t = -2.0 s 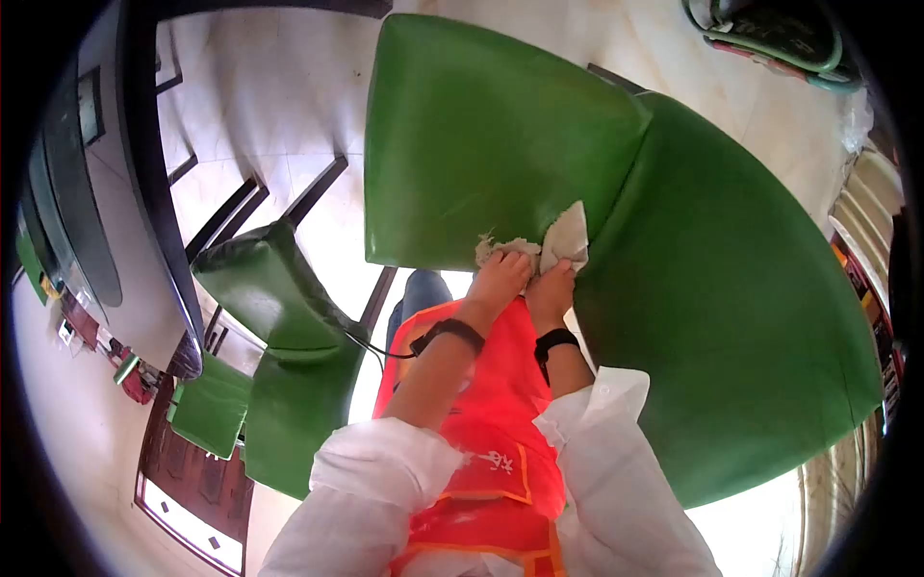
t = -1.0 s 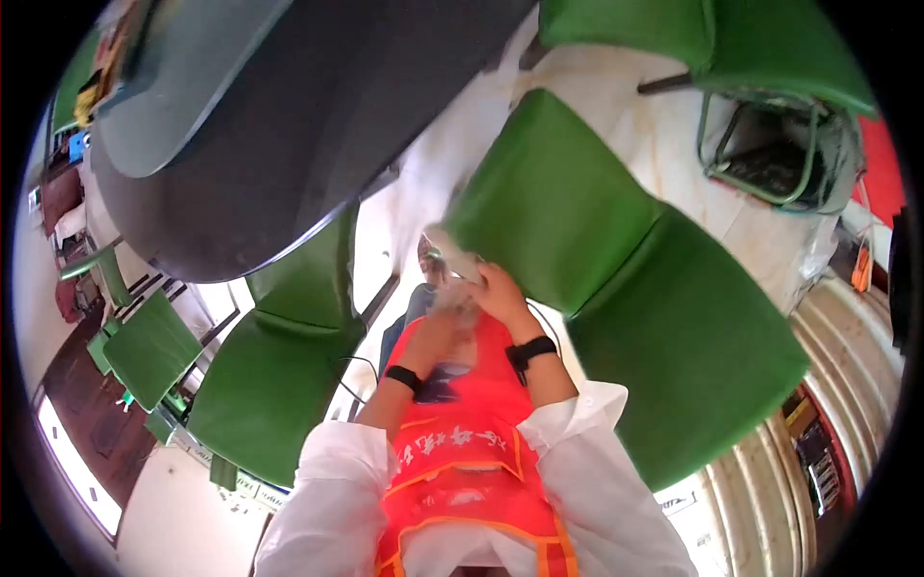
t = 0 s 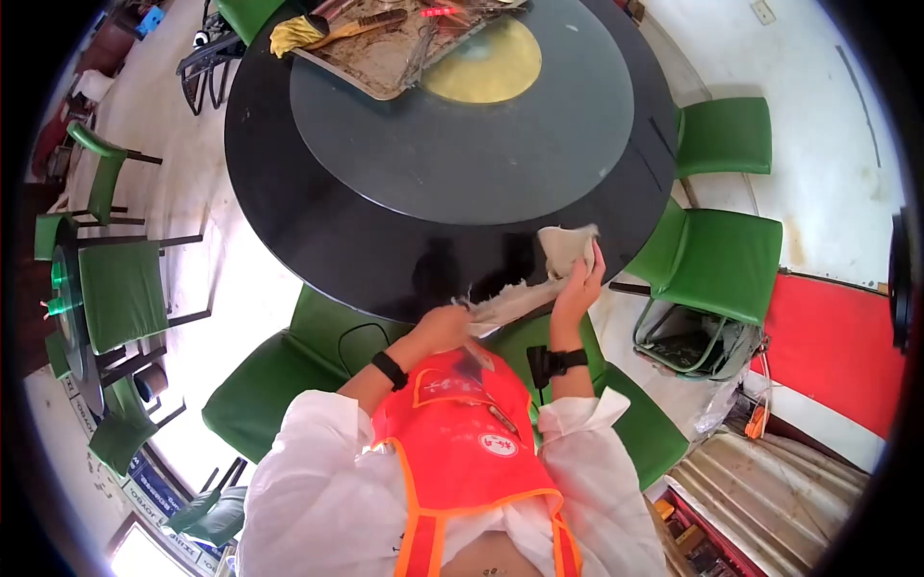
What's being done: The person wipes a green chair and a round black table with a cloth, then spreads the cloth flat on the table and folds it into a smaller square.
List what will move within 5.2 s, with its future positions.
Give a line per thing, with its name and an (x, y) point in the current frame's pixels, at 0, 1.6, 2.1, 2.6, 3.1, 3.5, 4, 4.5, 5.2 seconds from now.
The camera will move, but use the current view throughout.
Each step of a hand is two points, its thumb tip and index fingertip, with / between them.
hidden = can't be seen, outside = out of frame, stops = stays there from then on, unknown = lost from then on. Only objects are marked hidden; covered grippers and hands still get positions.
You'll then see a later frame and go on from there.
beige cleaning cloth: (546, 277) (468, 241) (450, 218) (431, 198) (450, 224) (481, 257) (523, 297) (530, 297) (513, 299)
left hand: (469, 332)/(468, 326) (471, 263)/(472, 258) (458, 271)/(461, 261) (455, 273)/(461, 265) (458, 288)/(462, 278) (470, 310)/(473, 306) (493, 292)/(502, 287) (368, 264)/(367, 266) (310, 277)/(309, 282)
right hand: (589, 255)/(589, 244) (478, 217)/(456, 217) (448, 202)/(453, 191) (440, 197)/(441, 194) (449, 206)/(447, 200) (488, 252)/(475, 232) (539, 299)/(524, 275) (525, 308)/(527, 291) (508, 319)/(509, 309)

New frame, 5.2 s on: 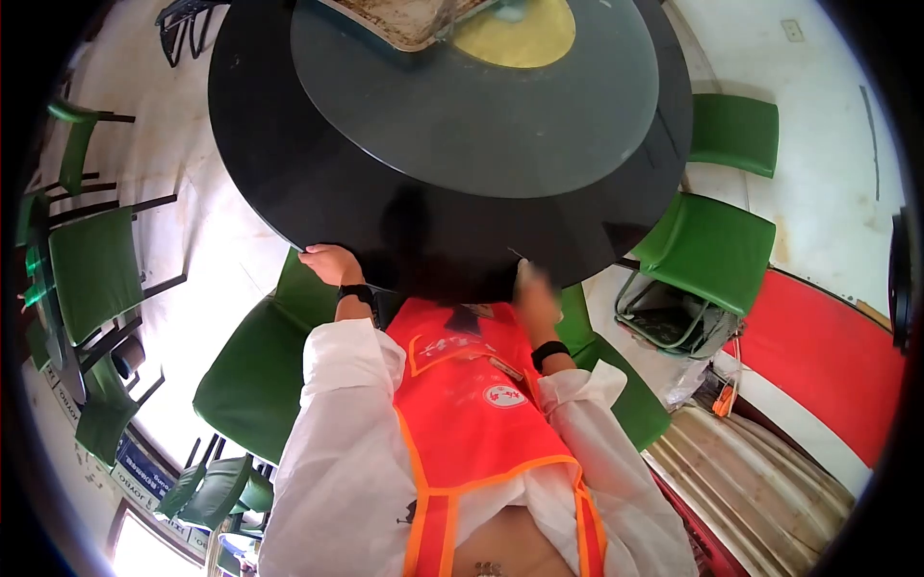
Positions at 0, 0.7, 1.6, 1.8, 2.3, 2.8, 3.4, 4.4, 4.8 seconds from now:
beige cleaning cloth: (525, 274) (514, 284) (430, 294) (486, 298) (448, 297) (489, 297) (510, 292) (462, 274) (466, 242)
right hand: (519, 294)/(520, 283) (509, 306)/(513, 301) (446, 306)/(446, 305) (494, 313)/(495, 310) (458, 309)/(459, 306) (495, 314)/(496, 310) (514, 309)/(514, 305) (465, 285)/(465, 278) (459, 219)/(461, 214)

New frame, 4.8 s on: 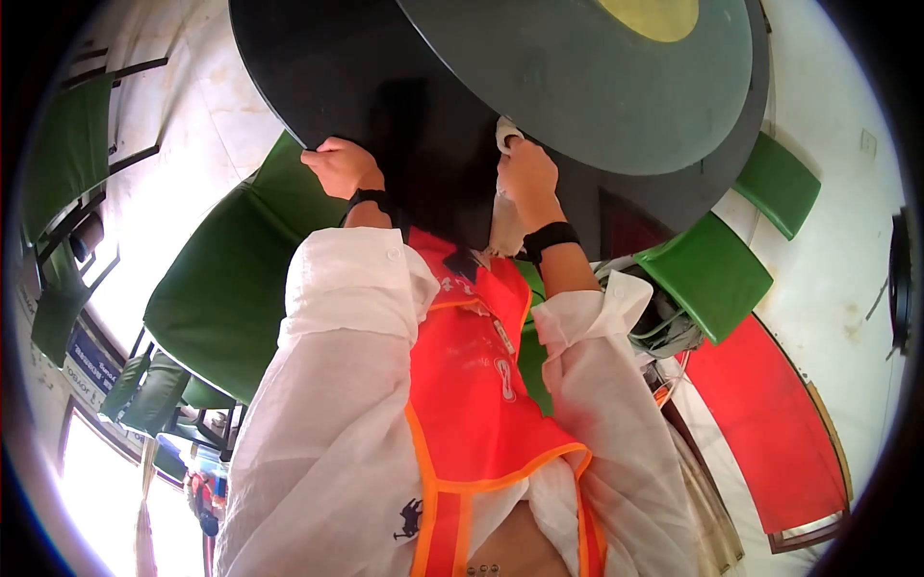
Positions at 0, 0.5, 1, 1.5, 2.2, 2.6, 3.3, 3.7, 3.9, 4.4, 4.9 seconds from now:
beige cleaning cloth: (505, 188) (483, 224) (492, 165) (460, 214) (477, 245) (499, 250) (573, 258) (505, 240) (457, 207) (391, 105) (492, 155)
right hand: (506, 159)/(509, 154) (478, 240)/(480, 235) (491, 153)/(494, 150) (460, 234)/(463, 231) (485, 264)/(486, 263) (501, 271)/(501, 267) (559, 271)/(564, 268) (502, 259)/(505, 254) (460, 230)/(464, 224) (392, 120)/(398, 116) (484, 129)/(494, 130)

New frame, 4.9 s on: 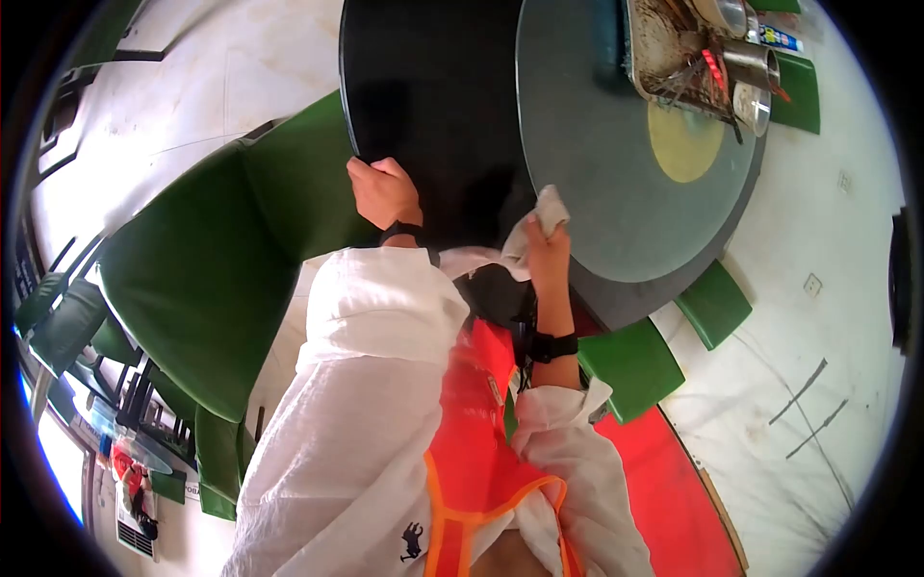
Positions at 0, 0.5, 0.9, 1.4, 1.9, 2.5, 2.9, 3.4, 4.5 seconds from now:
beige cleaning cloth: (525, 237) (541, 228) (556, 245) (508, 227) (435, 106) (461, 168) (419, 116) (448, 116) (445, 172)
right hand: (531, 214)/(532, 215) (566, 192)/(574, 187) (590, 223)/(585, 218) (532, 214)/(524, 205) (426, 128)/(440, 124) (452, 190)/(465, 180) (418, 126)/(435, 126) (434, 77)/(449, 88) (433, 175)/(442, 175)

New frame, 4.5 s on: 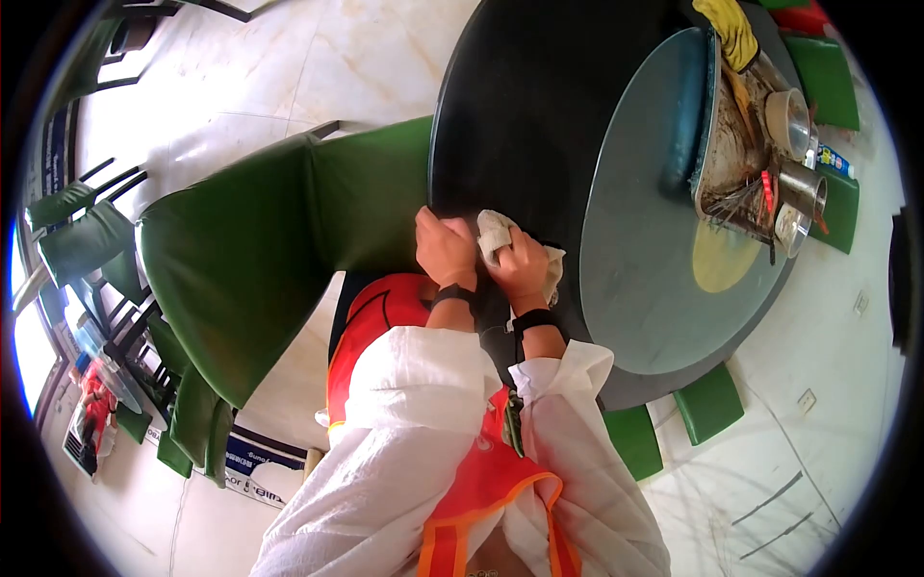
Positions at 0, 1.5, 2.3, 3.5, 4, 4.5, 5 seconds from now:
beige cleaning cloth: (505, 242) (510, 189) (450, 214) (517, 188) (462, 174) (495, 132) (467, 102)
left hand: (443, 218)/(427, 208) (445, 218)/(430, 210) (398, 262)/(403, 255) (421, 202)/(431, 214) stops
right hand: (494, 242)/(503, 245) (493, 191)/(503, 185) (433, 168)/(444, 166) (505, 186)/(517, 187) (453, 173)/(466, 171) (471, 77)/(484, 72) (446, 102)/(457, 97)

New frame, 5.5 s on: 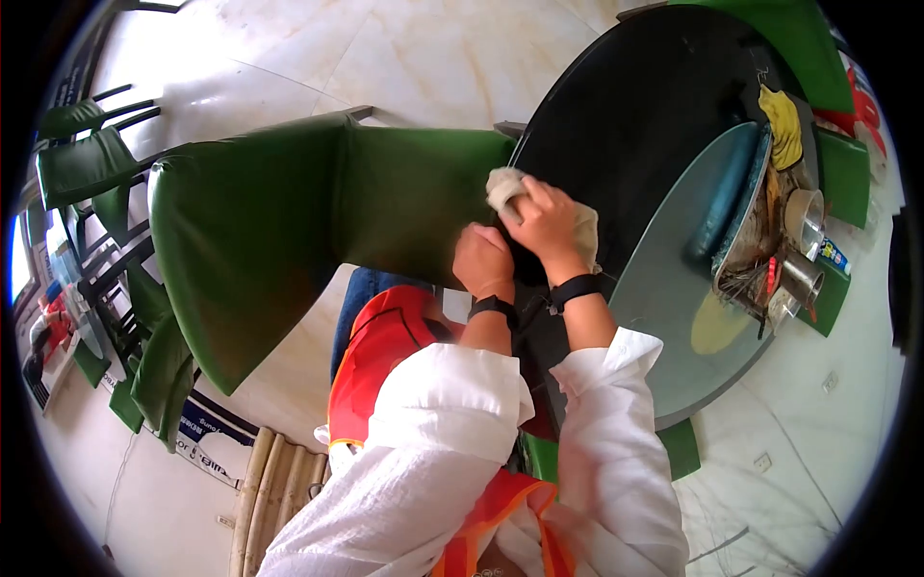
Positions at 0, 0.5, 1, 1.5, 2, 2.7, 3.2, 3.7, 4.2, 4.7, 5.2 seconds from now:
beige cleaning cloth: (517, 193) (589, 142) (535, 172) (575, 125) (603, 171) (556, 186) (558, 189) (577, 238) (626, 245) (656, 103) (566, 195)
right hand: (501, 204)/(515, 199) (579, 61)/(590, 56) (511, 169)/(520, 165) (558, 89)/(574, 98) (605, 104)/(616, 107) (535, 192)/(553, 169) (538, 191)/(554, 170) (550, 249)/(569, 246) (604, 236)/(622, 241) (636, 85)/(657, 86) (482, 184)/(492, 178)

